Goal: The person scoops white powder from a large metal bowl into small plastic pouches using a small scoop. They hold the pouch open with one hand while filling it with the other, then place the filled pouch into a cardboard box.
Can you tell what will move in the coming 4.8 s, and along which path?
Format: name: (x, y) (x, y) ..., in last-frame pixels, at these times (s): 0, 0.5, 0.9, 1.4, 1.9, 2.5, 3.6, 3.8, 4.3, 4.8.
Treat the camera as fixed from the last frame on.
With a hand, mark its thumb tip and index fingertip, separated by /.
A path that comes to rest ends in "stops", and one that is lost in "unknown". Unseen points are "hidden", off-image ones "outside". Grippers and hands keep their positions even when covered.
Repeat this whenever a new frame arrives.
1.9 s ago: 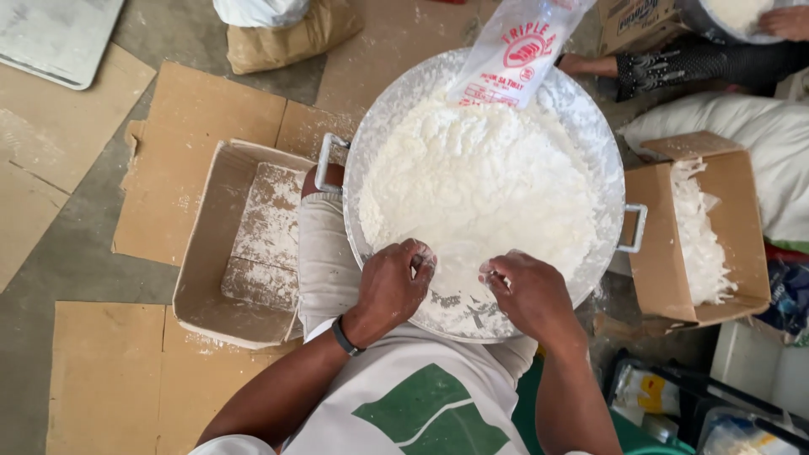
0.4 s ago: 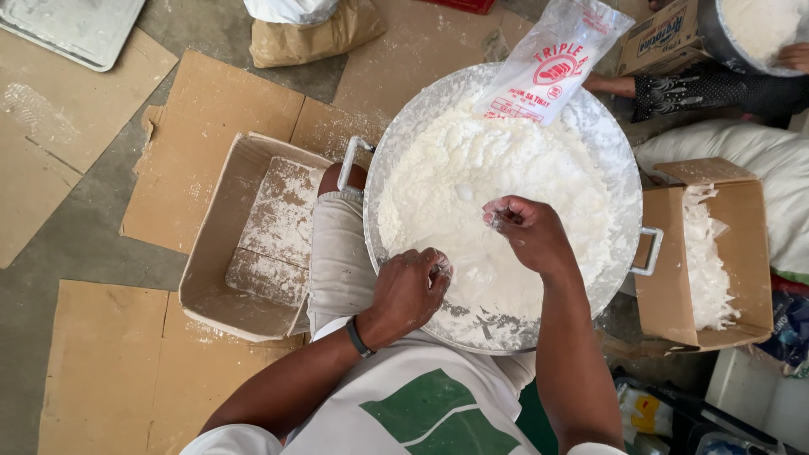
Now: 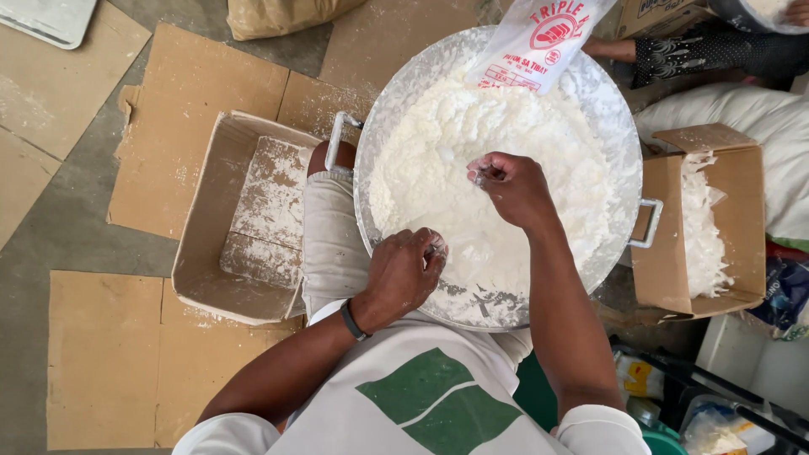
small clear plastic spoon: (465, 168) (436, 166) (473, 196) (501, 255) (490, 264) (493, 265) (465, 163) (470, 161) (474, 150) (448, 137)
right hand: (473, 176)/(472, 170) (445, 182)/(443, 174) (485, 209)/(484, 203) (525, 268)/(517, 255) (508, 277)/(508, 271) (516, 277)/(506, 266) (473, 178)/(475, 177) (481, 174)/(482, 172) (482, 166)/(482, 158) (455, 151)/(452, 145)

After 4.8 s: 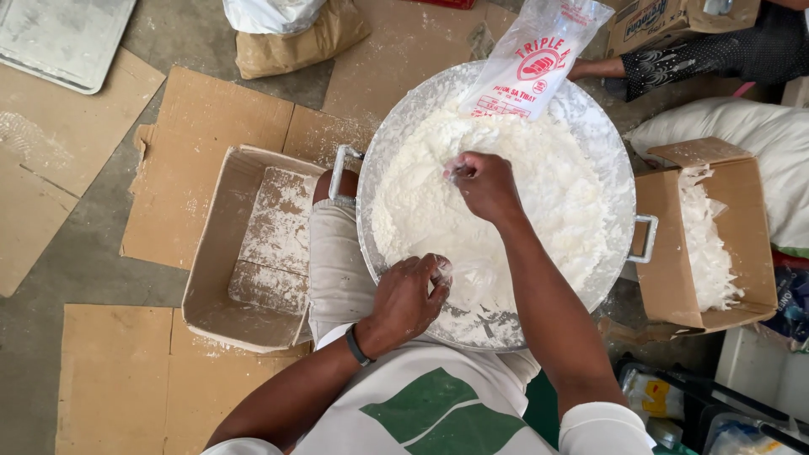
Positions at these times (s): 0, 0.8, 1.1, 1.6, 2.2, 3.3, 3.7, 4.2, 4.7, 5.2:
small clear plastic spoon: (446, 164) (513, 272) (503, 269) (467, 197) (459, 164) (504, 263) (483, 185) (498, 238) (490, 237) (453, 182)
right hand: (453, 177)/(450, 172) (527, 299)/(532, 294) (521, 287)/(523, 282) (479, 208)/(475, 203) (464, 179)/(459, 174) (522, 279)/(522, 274) (486, 201)/(483, 194) (513, 258)/(512, 251) (501, 251)/(500, 247) (464, 196)/(464, 193)

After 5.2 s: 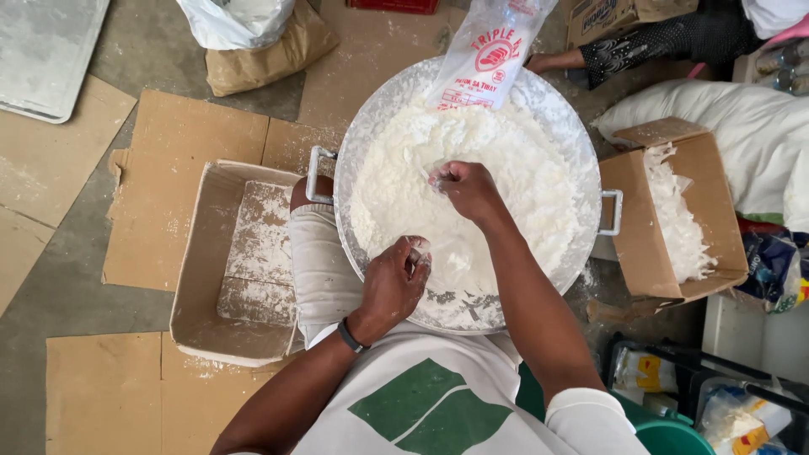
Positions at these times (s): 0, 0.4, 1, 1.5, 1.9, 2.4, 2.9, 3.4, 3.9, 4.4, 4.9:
small clear plastic spoon: (429, 173) (493, 252) (461, 208) (427, 185) (475, 241) (450, 201) (454, 205) (479, 276) (467, 270) stops
small clear plastic pouch: (450, 262) (451, 263) (451, 262) (451, 264) (450, 266) (449, 263) (449, 264) (450, 273) (431, 260) stops
pink cloth: hidden hidden hidden hidden outside outside outside outside outside outside (658, 388)
left hand: (423, 257)/(423, 246) (424, 257)/(424, 247) (425, 257)/(425, 246) (425, 258)/(424, 247) (425, 259)/(423, 246) (424, 257)/(422, 242) (425, 258)/(424, 243) (431, 271)/(431, 253) (424, 259)/(423, 247) (543, 278)/(539, 242) (772, 439)/(739, 428)
right hand: (440, 185)/(440, 183) (513, 266)/(503, 256) (474, 223)/(473, 219) (433, 195)/(432, 190) (492, 257)/(491, 251) (466, 214)/(464, 209) (470, 220)/(468, 216) (507, 291)/(509, 294) (571, 290)/(573, 284) outside (680, 447)/(693, 426)

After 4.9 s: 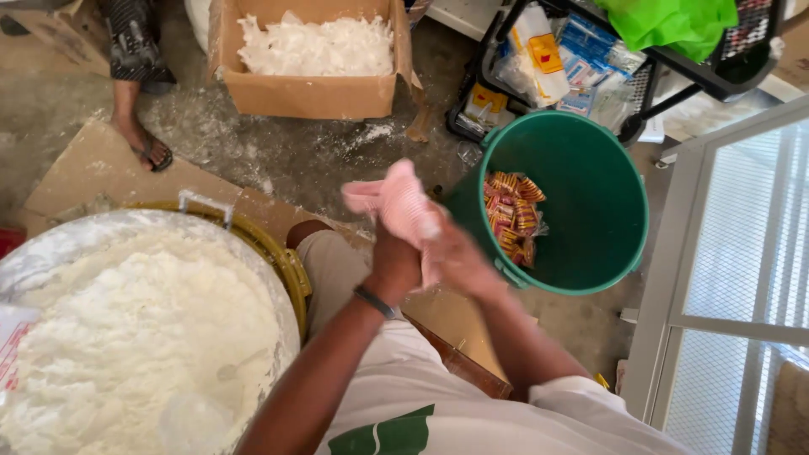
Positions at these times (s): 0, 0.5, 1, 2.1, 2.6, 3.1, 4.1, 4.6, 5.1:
small clear plastic spoon: (240, 367) (240, 367) (240, 367) (240, 367) (240, 367) (240, 367) (240, 367) (217, 366) (185, 349)
pink cloth: (402, 207) (414, 161) (398, 180) (413, 174) (394, 213) hidden hidden hidden hidden
left hand: (413, 183)/(417, 187) (433, 171)/(413, 155) (379, 154)/(415, 168) (409, 191)/(367, 150) (197, 323)/(198, 294) outside outside outside outside
right hand: (427, 245)/(426, 208) (443, 192)/(405, 170) (445, 175)/(426, 156) (408, 216)/(419, 190) (371, 198)/(370, 207) outside (230, 371)/(232, 354) (243, 367)/(249, 359) (205, 347)/(205, 338)

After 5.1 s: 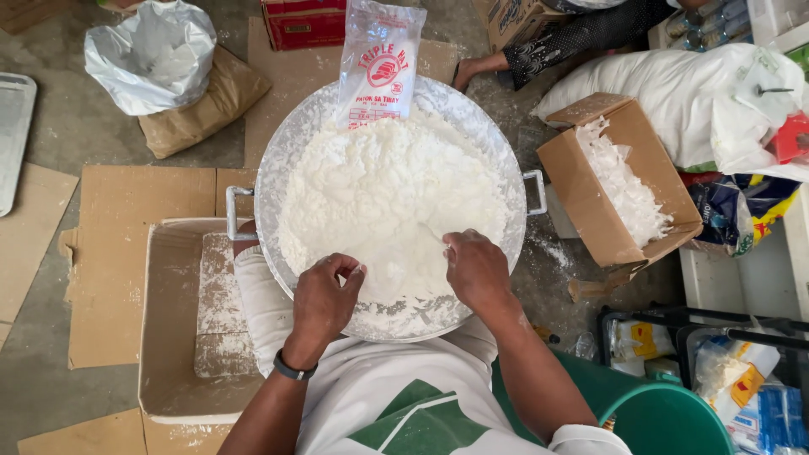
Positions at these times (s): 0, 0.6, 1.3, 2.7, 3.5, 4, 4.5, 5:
small clear plastic spoon: (435, 235) (422, 212) (380, 184) (395, 228) (404, 231) (376, 177) (409, 272) (409, 259)
left hand: (360, 272)/(359, 274) (349, 260)/(349, 262) (349, 265)/(345, 253) (355, 273)/(347, 252) stops
right hand: (451, 252)/(447, 244) (433, 222)/(431, 217) (390, 188)/(389, 183) (417, 246)/(413, 238) (418, 239)/(415, 232) (386, 183)/(382, 178) (427, 280)/(422, 274) (426, 267)/(425, 261)

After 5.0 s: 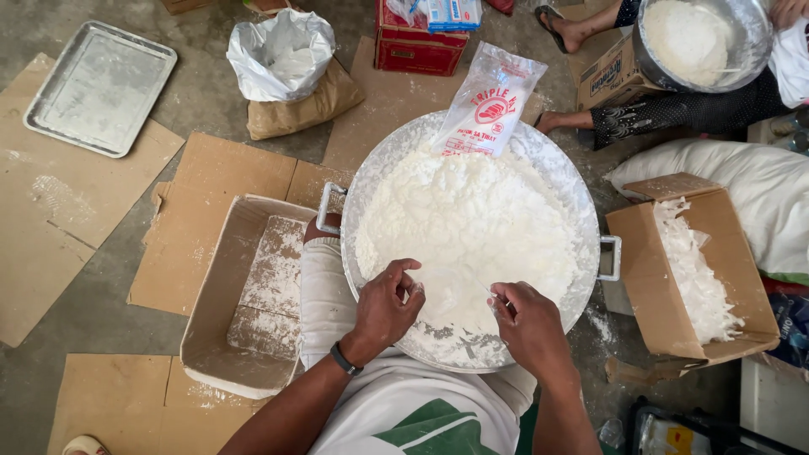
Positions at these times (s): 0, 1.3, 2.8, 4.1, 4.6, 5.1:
small clear plastic spoon: (478, 291) (482, 295) (480, 296) (505, 282) (459, 207) (478, 246)
right hand: (493, 302)/(491, 297) (495, 303)/(494, 295) (494, 303)/(492, 295) (520, 294)/(517, 284) (467, 218)/(463, 213) (491, 254)/(486, 250)

